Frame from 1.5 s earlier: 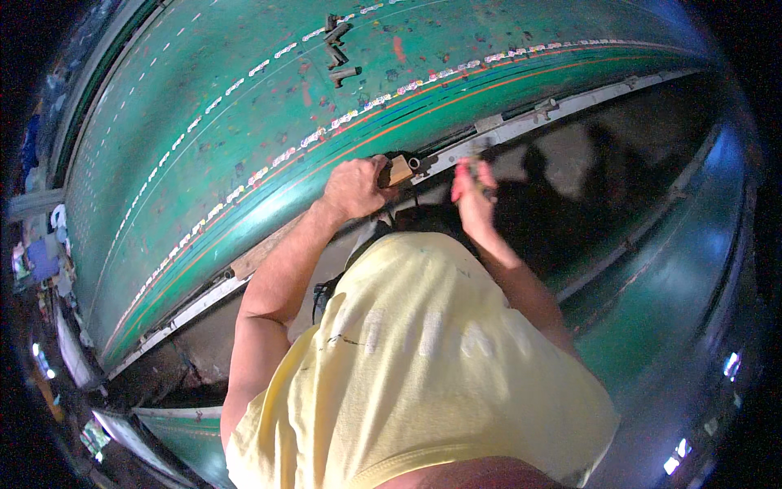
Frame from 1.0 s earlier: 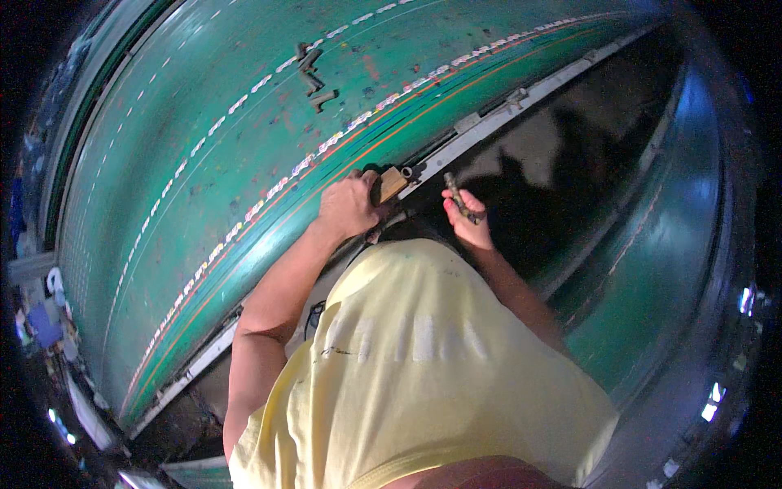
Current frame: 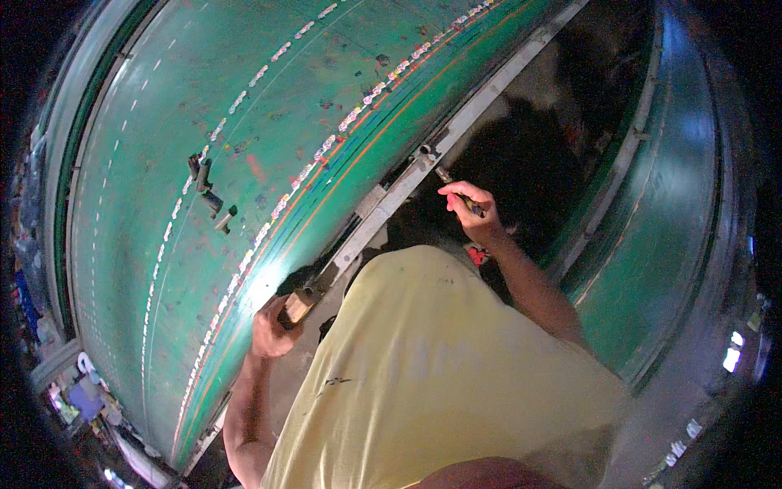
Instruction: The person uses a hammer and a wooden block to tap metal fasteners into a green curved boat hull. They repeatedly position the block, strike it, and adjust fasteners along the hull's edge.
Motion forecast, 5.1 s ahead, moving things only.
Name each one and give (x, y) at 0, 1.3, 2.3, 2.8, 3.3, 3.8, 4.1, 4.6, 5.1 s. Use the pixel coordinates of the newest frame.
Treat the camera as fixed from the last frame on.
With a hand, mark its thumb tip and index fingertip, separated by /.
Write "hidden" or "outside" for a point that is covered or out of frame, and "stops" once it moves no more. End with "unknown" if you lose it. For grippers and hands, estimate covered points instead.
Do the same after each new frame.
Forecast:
long wooden block: (291, 313) (212, 314) (229, 266) (368, 186) (370, 196) (372, 187) stops
Y-shaped socket wrench: (462, 193) (452, 183) (466, 106) (501, 87) (490, 104) (488, 96) (487, 95) (470, 106) (467, 108)
metal tube fastener: (426, 154) (426, 154) (454, 104) (475, 104) (496, 104) (486, 105) (484, 103) (468, 110) (466, 112)
left hand: (296, 324)/(292, 298) (230, 303)/(176, 285) (256, 250)/(218, 231) (412, 160)/(400, 133) (412, 172)/(394, 146) (408, 161)/(390, 160) (406, 170)/(383, 156) (403, 176)/(383, 152) (404, 180)/(387, 159)
right hand: (450, 196)/(440, 195) (448, 187)/(436, 186) (444, 109)/(449, 103) (484, 86)/(488, 70) (478, 107)/(478, 86) (478, 96)/(471, 80) (477, 99)/(470, 84) (459, 110)/(454, 96) (459, 112)/(451, 100)

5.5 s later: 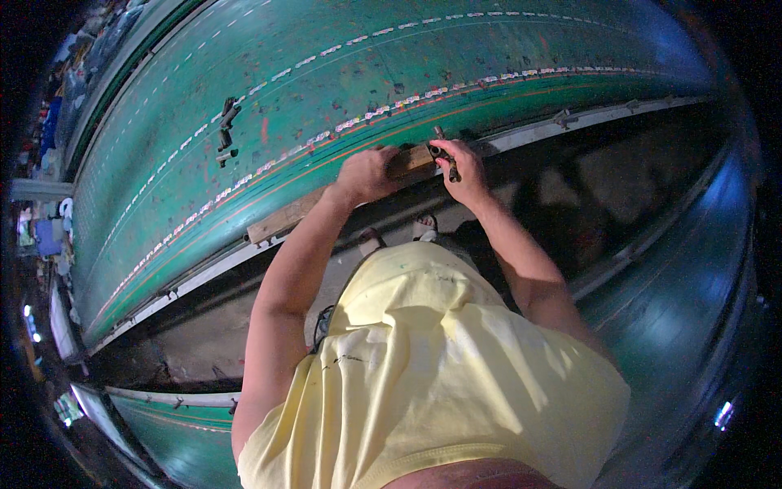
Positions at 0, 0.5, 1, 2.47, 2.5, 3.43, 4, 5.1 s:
Y-shaped socket wrench: (448, 156) (456, 193) (447, 199) (454, 194) (463, 198) (445, 197) (451, 201) (528, 174)
metal tube fastener: (435, 152) (437, 165) (438, 166) (439, 168) (439, 168) (436, 162) (439, 162) (434, 151)
left hand: (402, 183)/(393, 158) (425, 167)/(434, 146) (425, 159)/(427, 148) (425, 162)/(428, 154) (425, 162)/(427, 155) (418, 166)/(430, 148) (423, 166)/(426, 156) (407, 181)/(388, 164)
right hand: (441, 159)/(433, 141) (451, 190)/(452, 172) (445, 189)/(448, 174) (442, 188)/(447, 183) (445, 184)/(448, 182) (440, 191)/(444, 175) (435, 188)/(439, 185) (514, 166)/(511, 164)

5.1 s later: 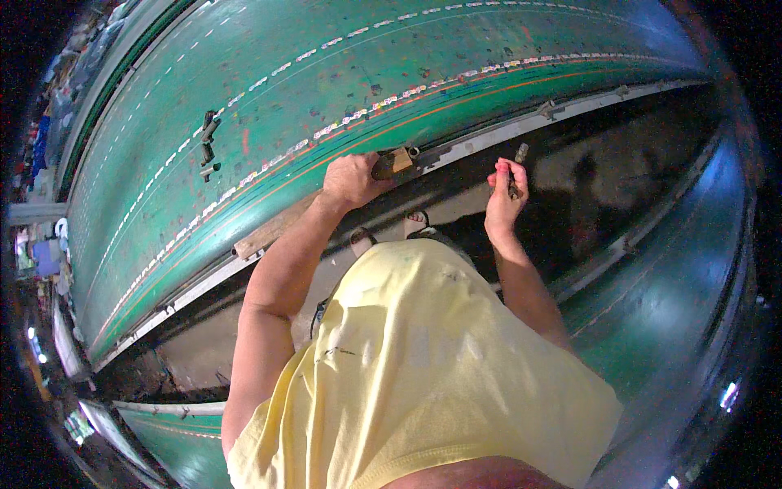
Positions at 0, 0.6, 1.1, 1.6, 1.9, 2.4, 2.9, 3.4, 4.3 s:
long wooden block: (325, 202) (324, 196) (310, 123) (244, 119) (191, 200) (222, 160) (386, 57) (459, 45) (476, 115)
Y-shaped socket wrench: (514, 171) (438, 171) (504, 157) (464, 127) (466, 145) (448, 143) (533, 112) (557, 69) (556, 60)
metal tube fastener: (210, 170) (210, 170) (210, 170) (210, 170) (210, 170) (210, 170) hidden hidden (544, 92)
left hand: (391, 183)/(371, 167) (382, 188)/(365, 175) (341, 132)/(320, 104) (259, 120)/(232, 113) (190, 188)/(180, 196) (226, 157)/(209, 147) (395, 55)/(379, 37) (472, 53)/(456, 30) (498, 120)/(486, 103)
right hand: (500, 164)/(497, 162) (426, 177)/(425, 181) (493, 150)/(483, 154) (452, 131)/(446, 134) (452, 150)/(447, 149) (434, 150)/(432, 149) (518, 113)/(516, 110) (556, 78)/(551, 63) (556, 91)/(559, 81)

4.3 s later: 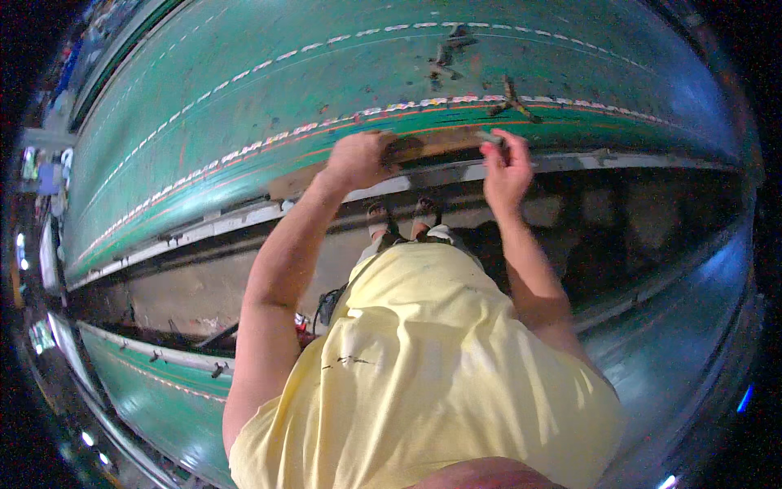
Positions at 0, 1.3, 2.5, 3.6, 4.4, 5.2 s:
long wooden block: (373, 159) (378, 173) (377, 176) (373, 178) (375, 176) (370, 180)
Y-shaped socket wrench: (512, 103) (512, 103) (512, 103) (512, 103) (515, 102) (522, 189)
metal tube fastener: (491, 139) (488, 158) (482, 168) (474, 172) (480, 152) (480, 161)
left hand: (396, 168)/(394, 145) (387, 187)/(385, 167) (473, 174)/(483, 150) (467, 165)/(475, 155) (473, 163)/(481, 155) (467, 168)/(474, 159)
right hand: (484, 144)/(494, 131) (492, 165)/(490, 150) (484, 178)/(492, 163) (470, 177)/(474, 178) (507, 128)/(512, 102) (506, 184)/(517, 168)

